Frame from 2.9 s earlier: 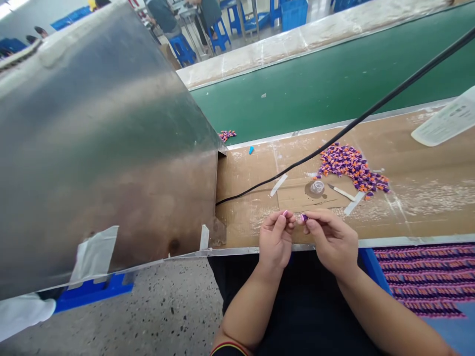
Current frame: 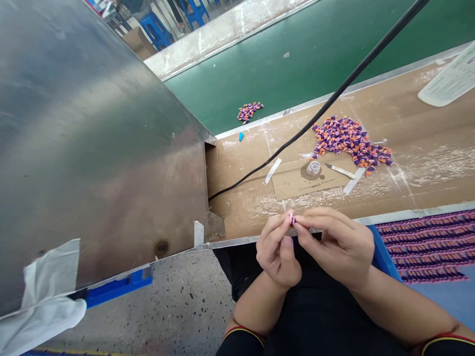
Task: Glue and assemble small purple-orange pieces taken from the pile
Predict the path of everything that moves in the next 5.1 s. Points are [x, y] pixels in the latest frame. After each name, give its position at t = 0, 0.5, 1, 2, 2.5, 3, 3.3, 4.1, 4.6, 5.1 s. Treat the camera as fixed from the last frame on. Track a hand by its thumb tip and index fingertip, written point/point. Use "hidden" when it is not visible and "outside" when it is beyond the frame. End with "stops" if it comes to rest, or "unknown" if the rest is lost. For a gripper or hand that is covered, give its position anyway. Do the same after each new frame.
small pink plastic piece: [291, 218] [290, 219] [291, 222] [291, 225] [290, 224] [310, 215] [319, 211] [316, 211] [314, 209] hidden
small purple-orange piece: [294, 220] [293, 222] [295, 224] [295, 226] [294, 225] [312, 215] [319, 211] [317, 210] [315, 208] hidden
left hand: [285, 237]/[290, 220] [284, 241]/[289, 224] [286, 246]/[288, 225] [291, 253]/[290, 227] [293, 252]/[290, 226] [274, 220]/[277, 207] [263, 225]/[266, 214] [286, 217]/[294, 212] [283, 213]/[290, 210] [282, 209]/[287, 208]
right hand: [298, 222]/[295, 225] [298, 224]/[295, 228] [299, 226]/[298, 226] [301, 228]/[298, 233] [299, 227]/[298, 230] [326, 209]/[321, 217] [330, 210]/[308, 203] [317, 211]/[316, 213] [317, 210]/[316, 213] outside

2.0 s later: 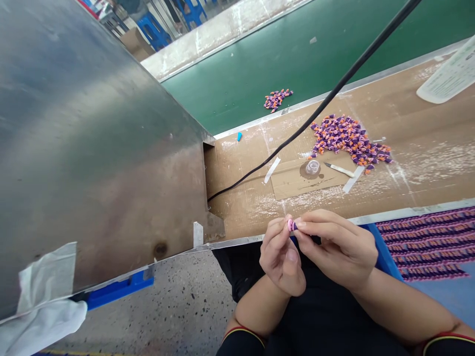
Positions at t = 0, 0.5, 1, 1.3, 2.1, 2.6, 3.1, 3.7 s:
small pink plastic piece: [290, 225] [289, 224] [310, 214] [318, 210] [316, 211] [314, 209] hidden hidden
small purple-orange piece: [294, 226] [294, 225] [311, 215] [318, 210] [317, 210] [315, 207] hidden hidden
left hand: [290, 253]/[289, 227] [292, 252]/[288, 227] [274, 220]/[276, 207] [263, 225]/[266, 214] [286, 217]/[294, 212] [282, 213]/[290, 210] [281, 209]/[287, 208] [287, 207]/[290, 206]
right hand: [300, 228]/[297, 233] [299, 227]/[297, 230] [326, 209]/[321, 216] [330, 210]/[307, 202] [317, 210]/[315, 213] [317, 210]/[316, 212] outside unknown

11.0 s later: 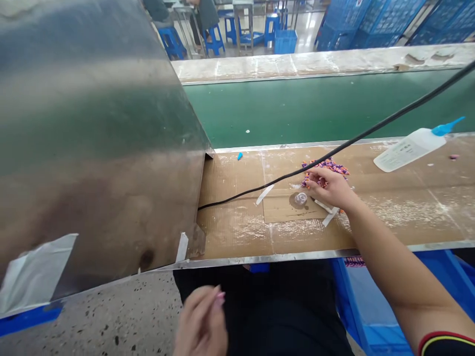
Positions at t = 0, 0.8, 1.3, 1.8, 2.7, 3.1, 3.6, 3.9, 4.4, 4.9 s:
small pink plastic piece: hidden [276, 221] [277, 221] [276, 221] [266, 220] [267, 221] [271, 222] [274, 222] stops
small purple-orange piece: [304, 184] [306, 196] [306, 195] [304, 196] [270, 223] [271, 223] [272, 224] [275, 223] [280, 224] [279, 224]
right hand: [305, 182]/[300, 181] [311, 197]/[307, 198] [308, 195]/[303, 196] [308, 196]/[302, 196] [274, 227]/[270, 227] [275, 225]/[270, 226] [277, 226]/[271, 226] [279, 225]/[276, 226] [284, 226]/[280, 227] [283, 227]/[281, 228]

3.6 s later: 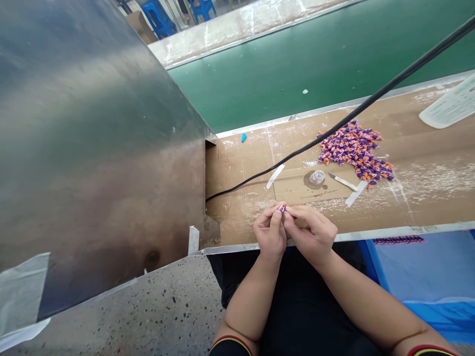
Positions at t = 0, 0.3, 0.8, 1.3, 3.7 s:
small pink plastic piece: [281, 208] [285, 207] [289, 209] [288, 209] [427, 235]
small purple-orange piece: [284, 210] [287, 208] [292, 210] [291, 210] [429, 235]
left hand: [279, 209]/[283, 208] [279, 215]/[285, 210] [278, 224]/[288, 211] [277, 227]/[288, 211] unknown
right hand: [289, 212]/[282, 213] [291, 211]/[288, 213] [296, 211]/[292, 213] [296, 213]/[293, 215] [421, 229]/[425, 236]

